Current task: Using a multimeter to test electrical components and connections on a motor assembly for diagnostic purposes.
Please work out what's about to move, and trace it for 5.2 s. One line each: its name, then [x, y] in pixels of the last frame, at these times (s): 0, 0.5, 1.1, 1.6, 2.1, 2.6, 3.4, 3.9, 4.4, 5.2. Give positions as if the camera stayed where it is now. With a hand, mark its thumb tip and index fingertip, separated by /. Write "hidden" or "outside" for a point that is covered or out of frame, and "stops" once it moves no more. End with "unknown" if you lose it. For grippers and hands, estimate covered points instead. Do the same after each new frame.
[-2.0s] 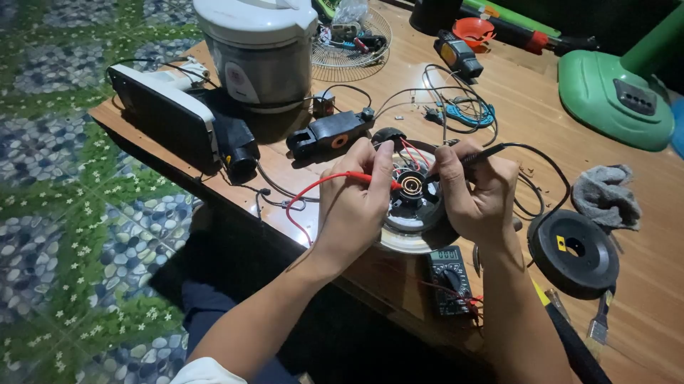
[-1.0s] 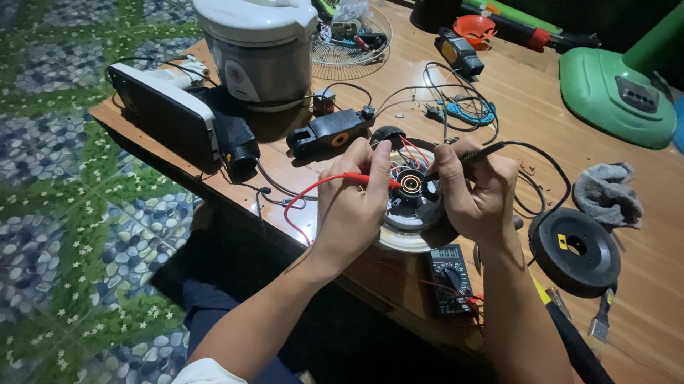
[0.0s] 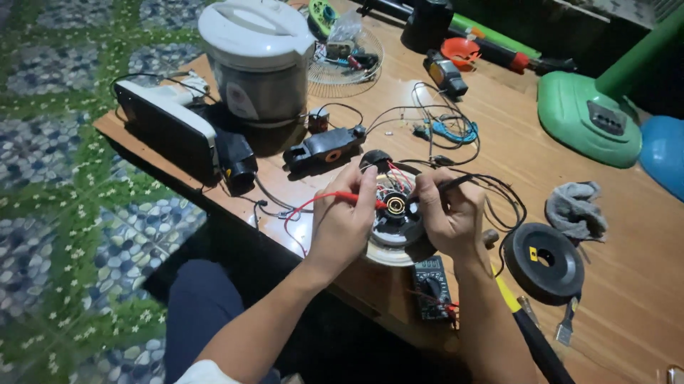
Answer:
left hand: [378, 169]/[373, 200] [371, 158]/[369, 196] [370, 164]/[368, 197] [369, 165]/[371, 197] [369, 166]/[370, 195] [365, 170]/[369, 196] stops

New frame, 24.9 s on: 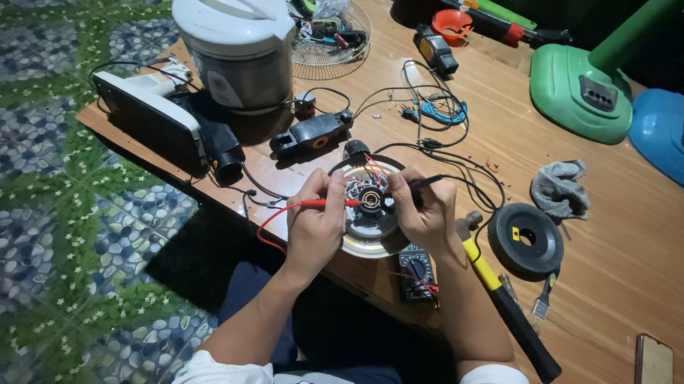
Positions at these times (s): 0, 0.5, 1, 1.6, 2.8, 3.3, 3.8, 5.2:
red multimeter probe: [332, 203] [332, 203] [332, 202] [332, 202] [332, 203] [332, 203] [332, 203] [322, 154]
black multimeter probe: [415, 186] [414, 185] [414, 185] [415, 185] [414, 186] [415, 186] [415, 186] [428, 170]
left hand: [343, 173]/[348, 202] [343, 174]/[347, 202] [344, 175]/[348, 201] [344, 175]/[347, 203] [342, 174]/[346, 204] [343, 175]/[345, 204] [342, 173]/[347, 202] [326, 121]/[335, 152]
right hand: [393, 176]/[386, 193] [391, 178]/[385, 192] [393, 177]/[385, 193] [393, 178]/[385, 193] [393, 178]/[387, 194] [392, 179]/[386, 193] [391, 177]/[385, 193] [414, 158]/[399, 173]

